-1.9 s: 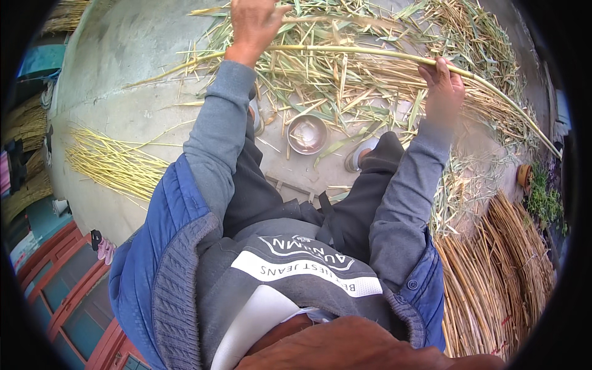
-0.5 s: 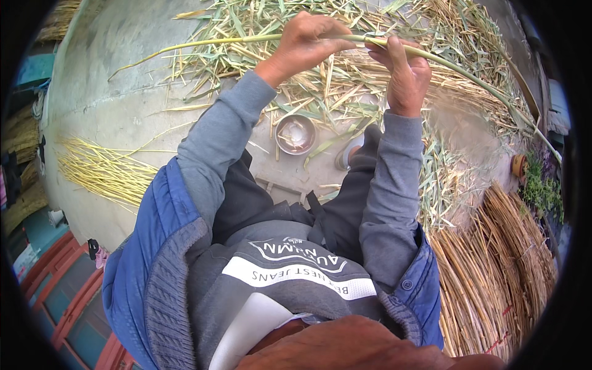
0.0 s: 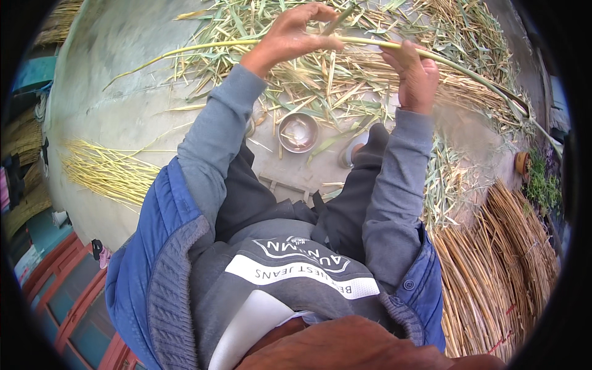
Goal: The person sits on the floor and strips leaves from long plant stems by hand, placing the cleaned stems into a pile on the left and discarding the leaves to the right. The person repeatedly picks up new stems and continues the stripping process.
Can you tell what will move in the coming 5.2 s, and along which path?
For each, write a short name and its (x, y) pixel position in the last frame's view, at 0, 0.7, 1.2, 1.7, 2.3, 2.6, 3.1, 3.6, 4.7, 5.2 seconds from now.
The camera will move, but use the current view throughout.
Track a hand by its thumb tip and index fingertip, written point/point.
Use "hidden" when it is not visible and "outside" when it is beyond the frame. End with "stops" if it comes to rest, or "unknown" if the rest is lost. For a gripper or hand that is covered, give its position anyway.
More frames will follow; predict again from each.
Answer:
long yellow-green plant stem: (352, 40) (335, 42) (326, 28) (335, 27) (345, 29) (346, 32) (335, 29) (328, 34) (327, 28) (332, 24)
left hand: (334, 42)/(330, 25) (293, 6)/(293, 6) (271, 6)/outside (274, 29)/(267, 22) (356, 43)/(347, 29) (345, 19)/(341, 14) (327, 32)/(324, 27) (240, 1)/outside (291, 22)/(283, 15) (293, 30)/(281, 24)
right hand: (410, 42)/(402, 41) (419, 45)/(413, 45) (411, 42)/(408, 39) (426, 43)/(424, 40) (402, 38)/(394, 31) (398, 40)/(392, 36) (420, 44)/(413, 39) (431, 48)/(425, 43) (429, 41)/(422, 43) (434, 41)/(427, 40)

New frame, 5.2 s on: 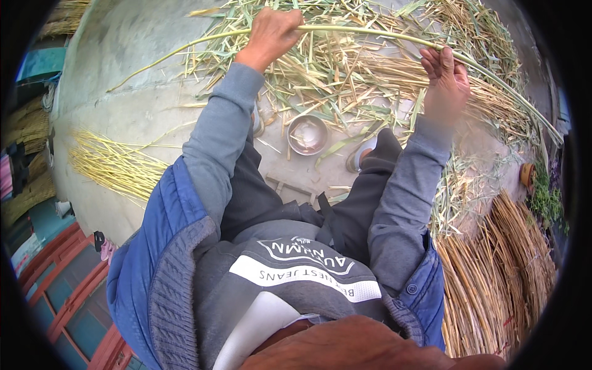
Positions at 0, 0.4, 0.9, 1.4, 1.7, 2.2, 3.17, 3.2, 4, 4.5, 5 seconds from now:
long yellow-green plant stem: (347, 29) (368, 27) (372, 31) (358, 31) (349, 32) (348, 38) (347, 43) (347, 48) (336, 36) (335, 41) (346, 48)
left hand: (308, 32)/(295, 26) (364, 33)/(355, 25) (361, 37)/(353, 29) (280, 32)/(271, 38) (335, 46)/(330, 34) (348, 44)/(345, 35) (358, 21)/(355, 17) (348, 8)/(346, 6) (357, 45)/(348, 38) (354, 47)/(348, 39) outside/(319, 1)
right hand: (447, 50)/(439, 48) (431, 46)/(426, 38) (399, 41)/(397, 40) (479, 78)/(482, 63) (433, 49)/(428, 43) (405, 42)/(400, 38) (402, 46)/(400, 46) (403, 47)/(401, 48) (417, 43)/(412, 42) (414, 46)/(408, 47) (419, 49)/(414, 51)

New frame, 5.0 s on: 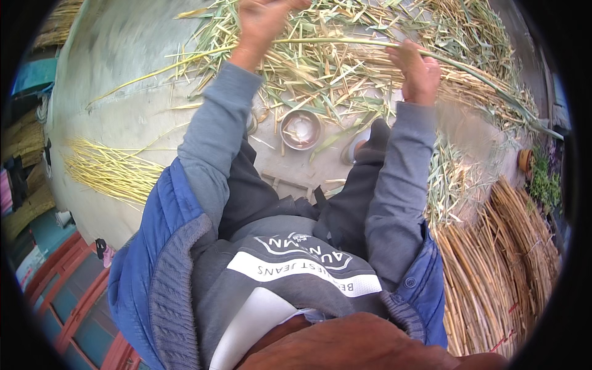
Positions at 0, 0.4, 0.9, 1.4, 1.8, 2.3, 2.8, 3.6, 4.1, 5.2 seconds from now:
long yellow-green plant stem: (333, 40) (325, 26) (332, 24) (336, 25) (338, 28) (335, 24) (330, 25) (314, 22) (318, 22) (302, 34)
left hand: outside (296, 21)/(285, 19) (336, 28)/(327, 21) (335, 27)/(325, 24) (340, 30)/(327, 28) (329, 23)/(320, 27) (325, 24)/(312, 31) outside (279, 23)/(272, 18) (345, 25)/(343, 20)
right hand: (407, 37)/(402, 39) (433, 41)/(431, 38) (375, 28)/(367, 28) (369, 30)/(366, 23) (370, 31)/(369, 25) (368, 31)/(362, 25) (365, 28)/(363, 21) (418, 34)/(411, 32) (432, 40)/(429, 37) (377, 32)/(374, 23)

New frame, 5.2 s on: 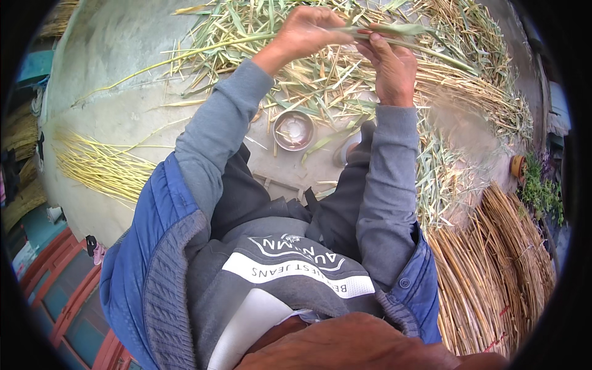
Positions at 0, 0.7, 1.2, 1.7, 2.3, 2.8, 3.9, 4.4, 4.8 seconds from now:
long yellow-green plant stem: (301, 34) (292, 28) (285, 35) (286, 31) (280, 25) (282, 30) (258, 30) (242, 30) (242, 30)
left hand: (344, 28)/(342, 22) outside (333, 47)/(329, 37) outside (323, 33)/(319, 23) (290, 7)/(276, 4) (328, 32)/(318, 23) (327, 34)/(319, 26) (336, 36)/(331, 27)
right hand: (376, 36)/(374, 27) (415, 43)/(412, 36) (386, 33)/(382, 32) (403, 44)/(399, 44) (405, 36)/(400, 34) (410, 42)/(401, 42) (364, 25)/(364, 23) (383, 29)/(385, 27) (378, 31)/(377, 30)

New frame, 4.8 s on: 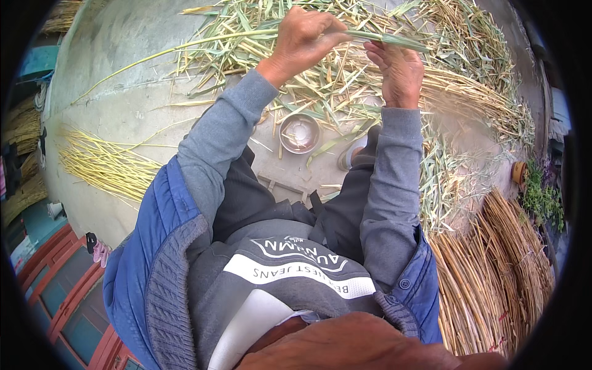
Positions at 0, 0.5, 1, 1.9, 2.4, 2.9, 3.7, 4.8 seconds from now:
long yellow-green plant stem: (254, 32) (247, 26) (235, 29) (247, 30) (256, 30) (265, 35) (251, 29) (165, 67)
left hand: (346, 41)/(342, 32) outside outside (286, 2)/outside (355, 39)/(350, 32) (361, 45)/(351, 39) (343, 30)/(335, 30) (329, 52)/(318, 41)
right hand: (387, 38)/(385, 37) (401, 41)/(402, 43) (420, 48)/(422, 48) (422, 45)/(415, 38) (388, 40)/(382, 34) (384, 50)/(380, 38) (367, 50)/(359, 44) (306, 56)/(307, 42)

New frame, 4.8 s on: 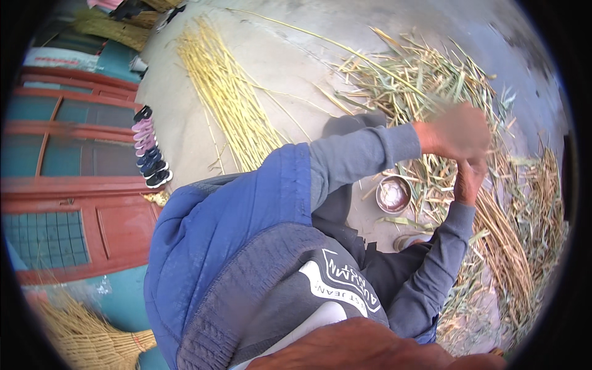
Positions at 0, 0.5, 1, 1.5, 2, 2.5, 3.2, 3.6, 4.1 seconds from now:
long yellow-green plant stem: (370, 62) (377, 61) (365, 40) (229, 117) hidden hidden hidden hidden hidden
long dry tan plant stem: hidden hidden hidden hidden hidden hidden hidden (494, 221) (521, 212)
left hand: (480, 158)/(478, 146) (403, 83)/(396, 81) (338, 35)/(342, 38) (259, 127)/(260, 126) (285, 130)/(290, 126) (412, 128)/(420, 120) (415, 169)/(426, 162) (413, 170)/(424, 163) (476, 188)/(487, 183)
right hand: (460, 148)/(465, 139) (511, 174)/(508, 164) (519, 197)/(513, 193) (400, 171)/(408, 141) outside (463, 190)/(465, 191) (468, 204)/(475, 205) (490, 214)/(491, 216) (515, 189)/(510, 182)

